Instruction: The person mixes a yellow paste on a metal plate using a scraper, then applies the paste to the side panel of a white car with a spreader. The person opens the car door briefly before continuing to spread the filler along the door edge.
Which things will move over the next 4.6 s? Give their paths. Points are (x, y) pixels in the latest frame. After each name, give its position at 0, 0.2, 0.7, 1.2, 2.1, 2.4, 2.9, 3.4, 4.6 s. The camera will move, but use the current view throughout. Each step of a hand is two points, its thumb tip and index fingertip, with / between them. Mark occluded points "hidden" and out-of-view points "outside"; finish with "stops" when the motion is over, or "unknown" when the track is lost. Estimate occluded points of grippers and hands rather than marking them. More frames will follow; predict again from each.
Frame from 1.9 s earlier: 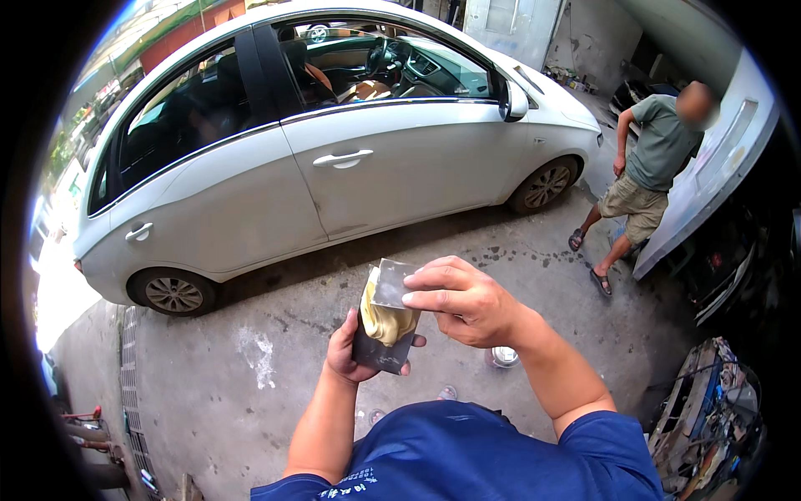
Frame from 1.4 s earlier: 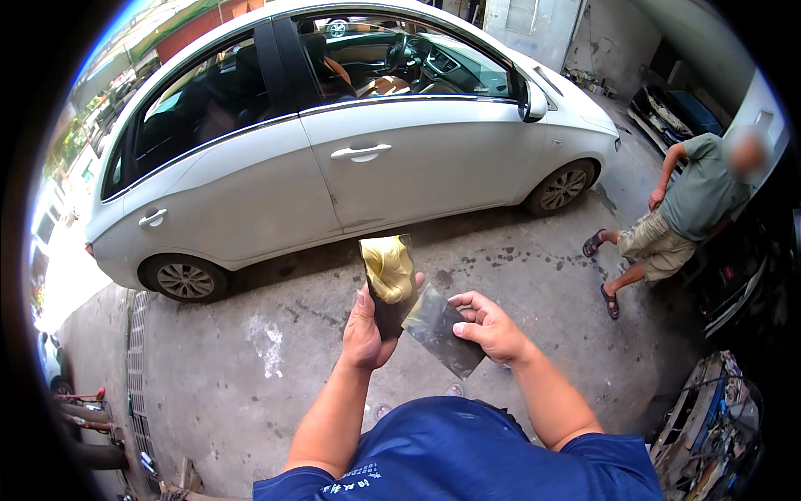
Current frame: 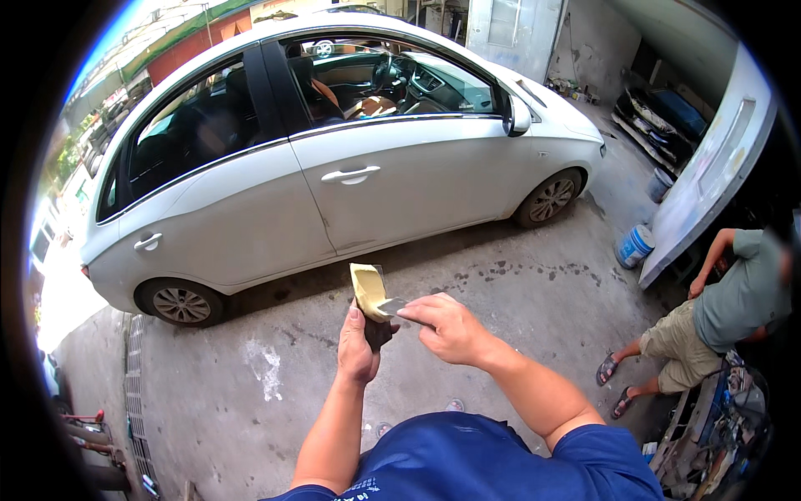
dark metal mixing plate: (372, 307) (386, 344) (391, 299) (394, 335) (383, 321) (394, 333) (423, 291) (398, 345) (391, 313)
flat steel scraper: (398, 308) (404, 300) (434, 341) (432, 308) (409, 293) (426, 288) (422, 295) (417, 302) (428, 269)
left hand: (355, 308)/(375, 288) (352, 322)/(398, 309) (368, 310)/(393, 281) (361, 319)/(408, 312) (353, 309)/(390, 296) (356, 315)/(404, 302) (396, 314)/(414, 287) (366, 327)/(408, 322) (355, 309)/(395, 294)
right hand: (426, 325)/(403, 307) (449, 316)/(419, 307) (442, 332)/(435, 311) (455, 324)/(439, 304) (449, 311)/(423, 304) (454, 300)/(438, 288) (462, 294)/(448, 271) (456, 315)/(432, 311) (442, 293)/(422, 275)

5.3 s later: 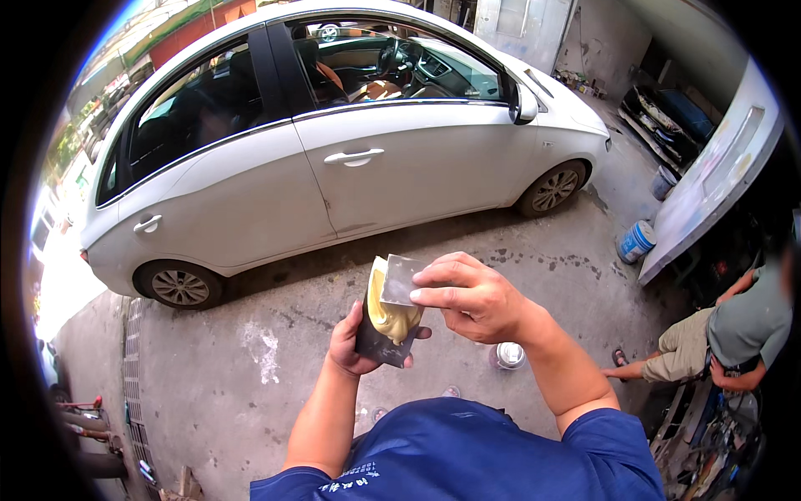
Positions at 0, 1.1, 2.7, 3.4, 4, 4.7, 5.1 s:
dark metal mixing plate: (388, 323) (390, 318) (398, 289) (399, 322) (410, 338) (414, 308) (416, 283)
flat steel scraper: (404, 282) (430, 292) (443, 300) (443, 276) (466, 329) (482, 270) (444, 318)
left hand: (353, 297)/(400, 284) (356, 300)/(402, 293) (377, 293)/(404, 269) (368, 303)/(412, 299) (379, 311)/(425, 317) (383, 292)/(423, 284) (399, 302)/(414, 267)
right hand: (451, 300)/(422, 293) (454, 307)/(435, 290) (451, 295)/(444, 276) (472, 288)/(457, 276) (462, 313)/(439, 304) (489, 284)/(478, 266) (449, 307)/(441, 288)

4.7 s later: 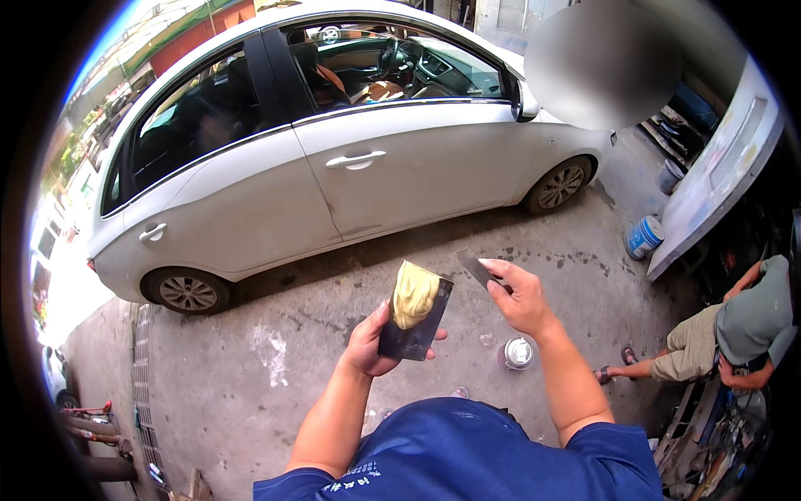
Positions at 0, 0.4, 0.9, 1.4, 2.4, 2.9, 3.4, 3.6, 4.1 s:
dark metal mixing plate: (414, 313) (415, 289) (398, 332) (380, 295) (393, 291) (368, 342) (348, 353) (340, 356) (331, 306)
flat steel scraper: (483, 273) (445, 322) (430, 304) (417, 276) (429, 326) (396, 321) (411, 310) (381, 345) (359, 257)
left hand: (383, 298)/(423, 288) (398, 308)/(413, 272) (360, 316)/(410, 308) (360, 297)/(378, 274) (371, 314)/(393, 276) (331, 325)/(380, 317) (314, 330)/(359, 331) (311, 329)/(354, 337) (303, 290)/(341, 290)
right hand: (491, 288)/(479, 269) (449, 312)/(442, 292) (449, 324)/(423, 308) (433, 307)/(411, 286) (434, 317)/(427, 295) (420, 340)/(390, 334) (416, 304)/(399, 280) (380, 340)/(361, 327) (375, 263)/(359, 243)

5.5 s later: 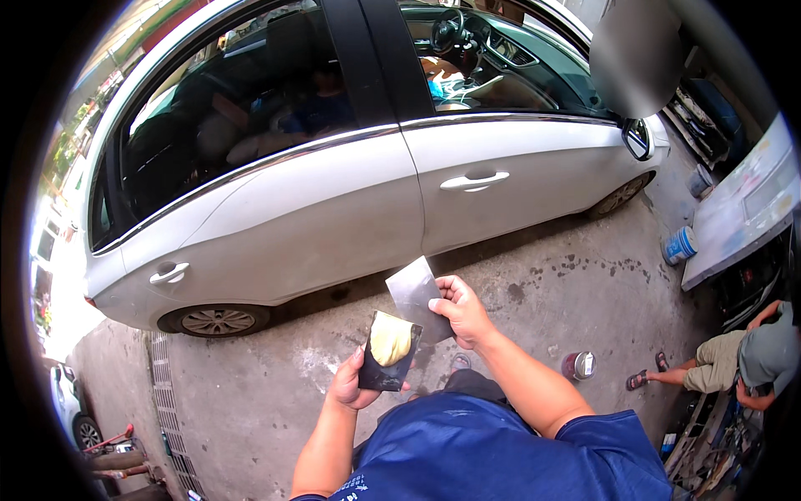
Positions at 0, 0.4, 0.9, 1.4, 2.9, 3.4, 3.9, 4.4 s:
dark metal mixing plate: (389, 352) (372, 344) (351, 340) (322, 364) (369, 384) (396, 402) (383, 397) (392, 384)
flat steel scraper: (419, 301) (383, 294) (350, 292) (330, 306) (405, 337) (423, 363) (409, 355) (422, 343)
white car front door: (528, 149) (528, 149) (531, 147) (528, 157) (646, 265) (622, 267) (628, 252) (651, 259)
left hand: (356, 348)/(394, 333) (334, 339)/(368, 320) (321, 359)/(344, 323) (291, 373)/(312, 336) (335, 382)/(374, 355) (354, 409)/(394, 380) (345, 400)/(385, 373) (352, 384)/(395, 360)
right hand: (431, 301)/(430, 286) (469, 214)/(469, 232) (467, 205)/(473, 186) (487, 223)/(488, 210) (566, 353)/(565, 360) (547, 338)/(546, 343) (538, 324)/(539, 327) (594, 385)/(595, 383)

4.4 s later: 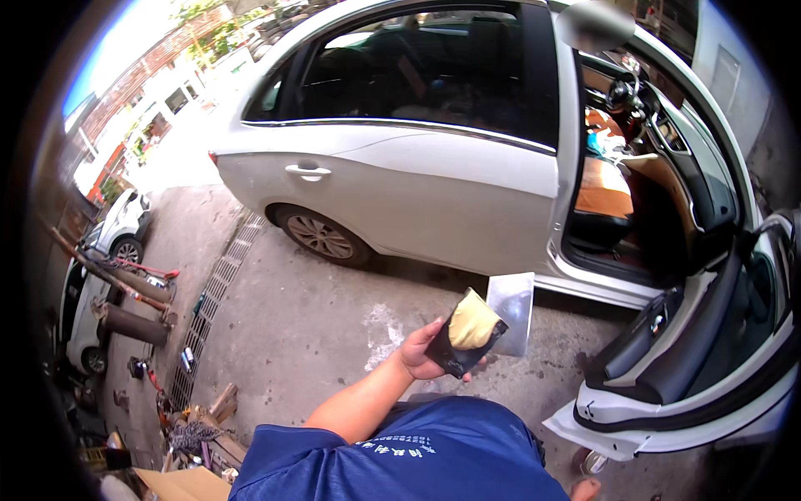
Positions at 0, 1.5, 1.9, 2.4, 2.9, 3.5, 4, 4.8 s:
dark metal mixing plate: (466, 334) (403, 263) (438, 277) (506, 313) (517, 291) (510, 286) (494, 295) hidden
flat steel scraper: (508, 314) (455, 263) (483, 287) (563, 322) (535, 310) (537, 312) (562, 279) (558, 271)
white car front door: (707, 332) (661, 241) (600, 256) stops
left hand: (436, 315)/(479, 318) (386, 238)/(431, 267) (425, 249)/(460, 285) (497, 288)/(520, 309) (506, 302)/(520, 289) (496, 304)/(509, 286) (483, 308)/(495, 291) unknown
right hand: (598, 472)/(599, 472) (572, 188)/(607, 182) (501, 300)/(492, 302) (566, 329)/(560, 311) (526, 319)/(537, 307) (529, 318)/(536, 308) (561, 288)/(552, 277) (553, 277)/(548, 271)

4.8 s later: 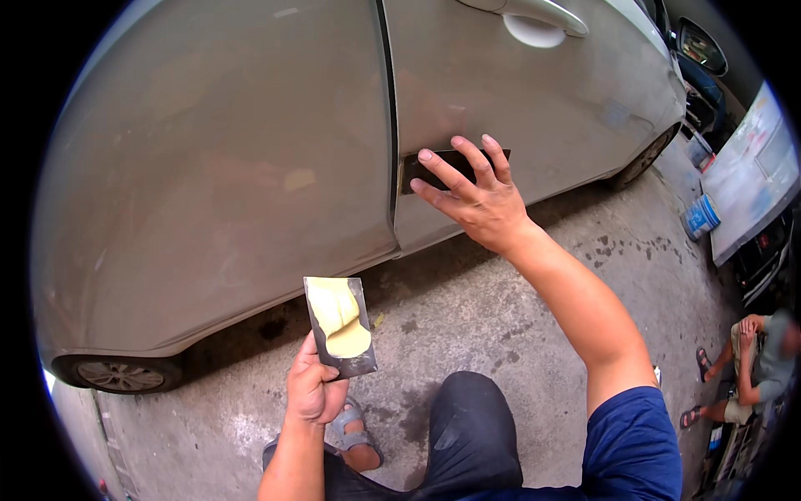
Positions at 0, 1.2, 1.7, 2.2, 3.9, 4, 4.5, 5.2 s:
dark metal mixing plate: hidden (341, 323) (342, 323) (342, 323) (334, 315) (337, 312) (327, 297) (382, 319)
flat steel scraper: (453, 172) (466, 130) (458, 116) (445, 127) (399, 302) (390, 322) (425, 343) (453, 285)
right hand: (449, 192)/(429, 186) (470, 156)/(440, 150) (462, 145)/(430, 140) (463, 157)/(430, 134) (407, 342)/(396, 303) (401, 368)/(383, 328) (449, 349)/(424, 326) (483, 290)/(472, 247)

